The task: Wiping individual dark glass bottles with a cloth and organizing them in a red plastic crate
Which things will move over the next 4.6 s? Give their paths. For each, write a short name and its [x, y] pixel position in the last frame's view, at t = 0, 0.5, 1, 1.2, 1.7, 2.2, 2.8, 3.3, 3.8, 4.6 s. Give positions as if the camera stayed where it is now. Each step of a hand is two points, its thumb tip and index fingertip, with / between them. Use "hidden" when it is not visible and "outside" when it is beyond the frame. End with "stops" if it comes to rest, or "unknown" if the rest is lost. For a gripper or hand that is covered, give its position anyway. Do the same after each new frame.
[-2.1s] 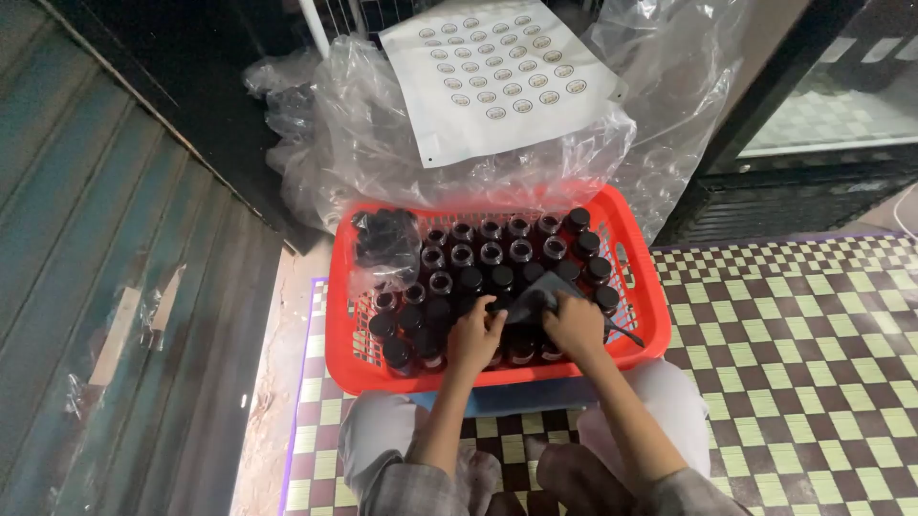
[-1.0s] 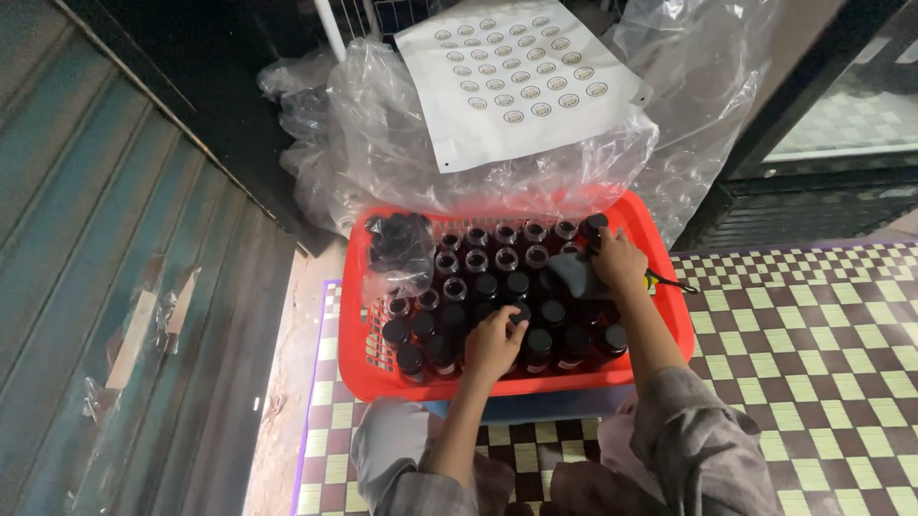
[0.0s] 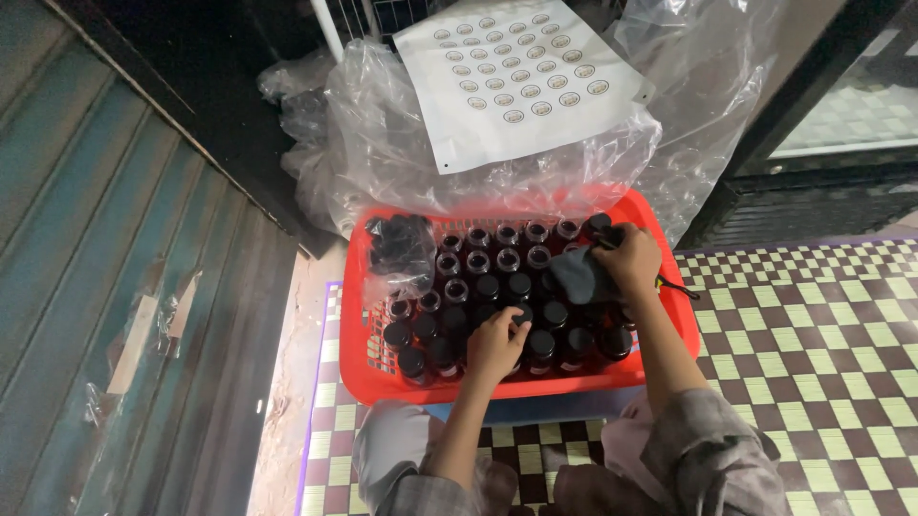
grey cloth: [581, 275] [589, 267] [572, 320] [558, 354] [566, 314] [584, 255] [524, 312] [526, 319] [513, 322] [526, 314]
dark glass bottle with black cap: [605, 251] [612, 241] [568, 280] [547, 309] [526, 305] [522, 304] [506, 302] [506, 303] [499, 297] [506, 304]
left hand: [528, 325]/[521, 316] [527, 324]/[521, 315] [532, 328]/[516, 285] [542, 318]/[533, 279] [543, 324]/[536, 304] [542, 327]/[529, 291] [504, 284]/[525, 299] [493, 301]/[503, 294] [494, 305]/[510, 302] [508, 312]/[508, 300]
right hand: [596, 251]/[615, 230] [608, 235]/[630, 208] [586, 276]/[595, 234] [555, 309]/[555, 268] [580, 263]/[580, 265] [608, 245]/[601, 236] [505, 340]/[537, 290] [504, 333]/[495, 297] [509, 334]/[499, 303] [529, 313]/[530, 277]

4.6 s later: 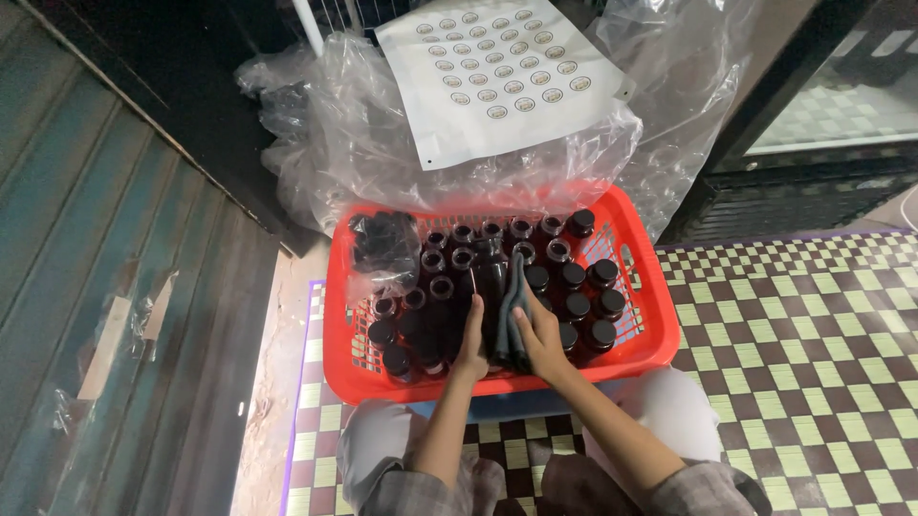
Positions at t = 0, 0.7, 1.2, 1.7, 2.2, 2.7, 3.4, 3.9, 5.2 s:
left hand: [495, 310]/[495, 297] [483, 301]/[503, 300] [504, 302]/[515, 297] [488, 290]/[498, 280] [473, 296]/[482, 284] [481, 291]/[497, 284] [493, 289]/[501, 282] [487, 293]/[493, 288] [474, 287]/[484, 296]
right hand: [516, 310]/[517, 274] [492, 334]/[489, 296] [521, 307]/[526, 266] [512, 318]/[517, 279] [494, 332]/[485, 301] [510, 317]/[505, 281] [510, 315]/[507, 279] [506, 319]/[500, 286] [503, 328]/[499, 296]

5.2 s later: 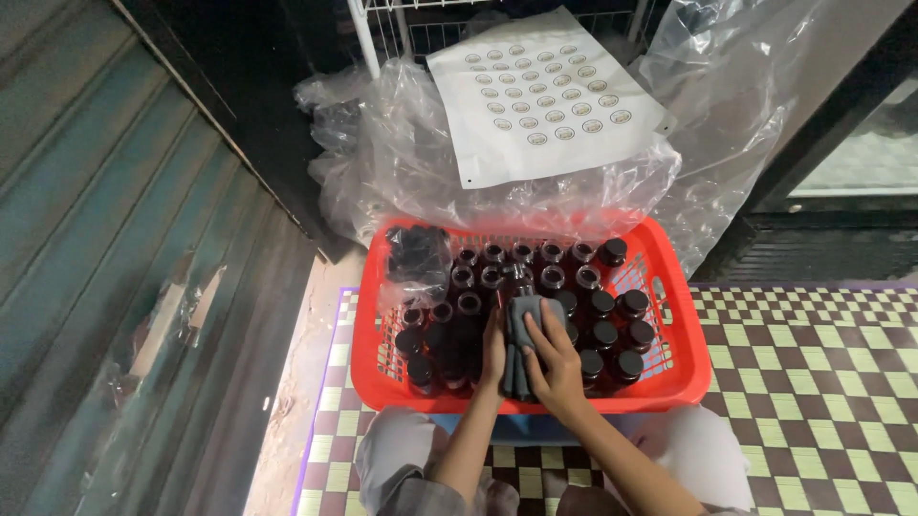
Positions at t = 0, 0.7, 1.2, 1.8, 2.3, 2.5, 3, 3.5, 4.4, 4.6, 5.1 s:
left hand: [501, 305]/[510, 315] [511, 302]/[523, 297] [500, 306]/[502, 289] [500, 318]/[510, 306] [523, 306]/[533, 294] [530, 294]/[528, 296] [514, 299]/[521, 289] [496, 317]/[508, 315] [520, 317]/[530, 309] [521, 316]/[518, 305] [517, 314]/[510, 295]
right hand: [528, 347]/[526, 315] [540, 330]/[540, 296] [529, 344]/[533, 309] [516, 356]/[511, 318] [540, 334]/[544, 293] [543, 330]/[548, 292] [537, 341]/[540, 301] [512, 363]/[503, 324] [543, 336]/[546, 293] [539, 344]/[545, 300] [529, 349]/[548, 304]

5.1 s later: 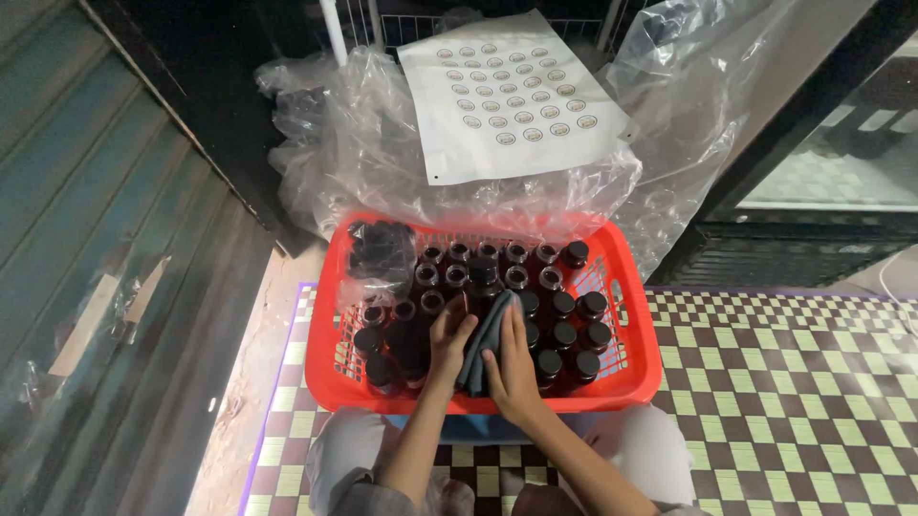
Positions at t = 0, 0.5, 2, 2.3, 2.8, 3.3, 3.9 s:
left hand: [477, 313]/[471, 294] [474, 319]/[490, 309] [461, 311]/[456, 289] [454, 311]/[472, 312] [458, 309]/[482, 302] [475, 322]/[479, 306] [468, 314]/[463, 296]
right hand: [487, 348]/[508, 304] [488, 351]/[502, 310] [471, 362]/[482, 314] [465, 365]/[472, 318] [477, 352]/[491, 305] [478, 350]/[492, 301] [485, 337]/[493, 297]

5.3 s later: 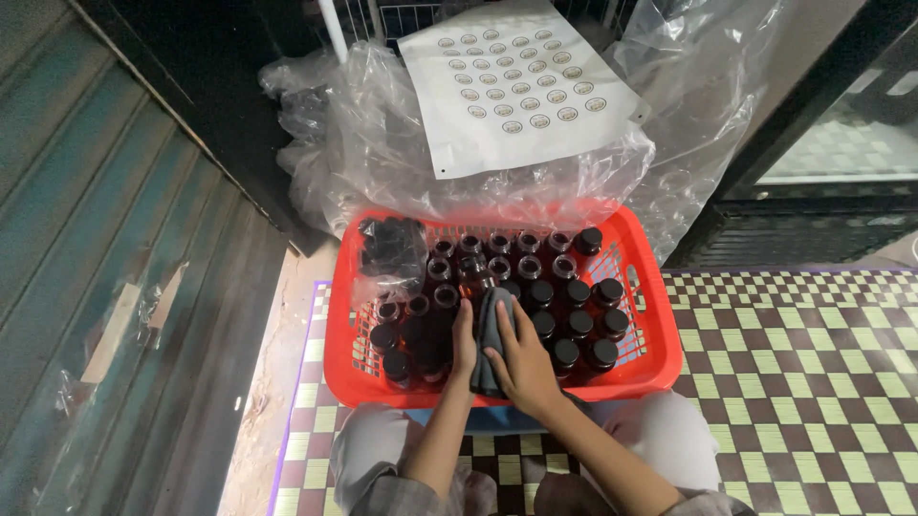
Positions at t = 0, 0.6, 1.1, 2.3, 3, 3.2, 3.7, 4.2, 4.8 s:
grey cloth: [495, 337] [510, 320] [495, 335] [495, 330] [516, 316] [519, 312] [493, 327] [496, 329] [513, 311]
dark glass bottle with black cap: [482, 310] [507, 339] [483, 317] [485, 311] [512, 342] [510, 343] [479, 311] [490, 314] [502, 329]
left hand: [476, 293]/[482, 286] [508, 308]/[517, 300] [491, 303]/[499, 292] [483, 296]/[489, 284] [513, 308]/[516, 285] [516, 312]/[514, 289] [473, 294]/[484, 308] [491, 290]/[502, 290] [489, 295]/[512, 302]
right hand: [489, 347]/[500, 300] [514, 324]/[528, 277] [497, 343]/[508, 294] [498, 336]/[511, 287] [516, 324]/[531, 275] [526, 313]/[538, 271] [497, 332]/[505, 286] [495, 335]/[509, 284] [517, 313]/[532, 269]

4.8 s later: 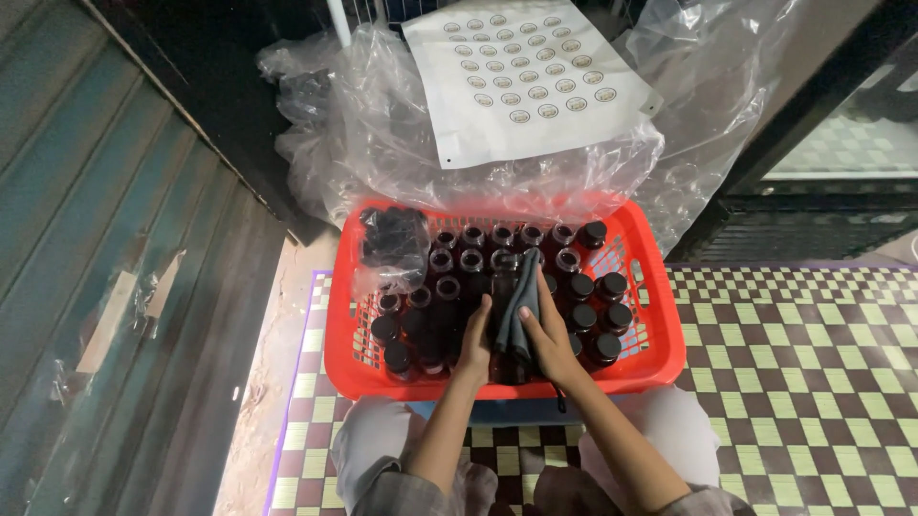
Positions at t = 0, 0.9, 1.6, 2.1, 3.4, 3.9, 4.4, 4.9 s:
grey cloth: [519, 305] [502, 325] [529, 305] [531, 306] [527, 312] [494, 328] [502, 315] [487, 326]
dark glass bottle with black cap: [508, 324] [494, 304] [516, 338] [514, 342] [512, 337] [482, 305] [494, 320] [477, 310]
left hand: [495, 289]/[518, 297] [476, 290]/[493, 308] [507, 306]/[528, 308] [509, 311]/[531, 318] [506, 301]/[518, 290] [467, 288]/[479, 285] [491, 292]/[492, 278] [488, 295]/[486, 278]
right hand: [524, 308]/[539, 264] [498, 336]/[503, 285] [541, 301]/[544, 262] [528, 302]/[543, 260] [523, 307]/[556, 262] [489, 355]/[472, 310] [513, 318]/[520, 272] [490, 345]/[499, 293]

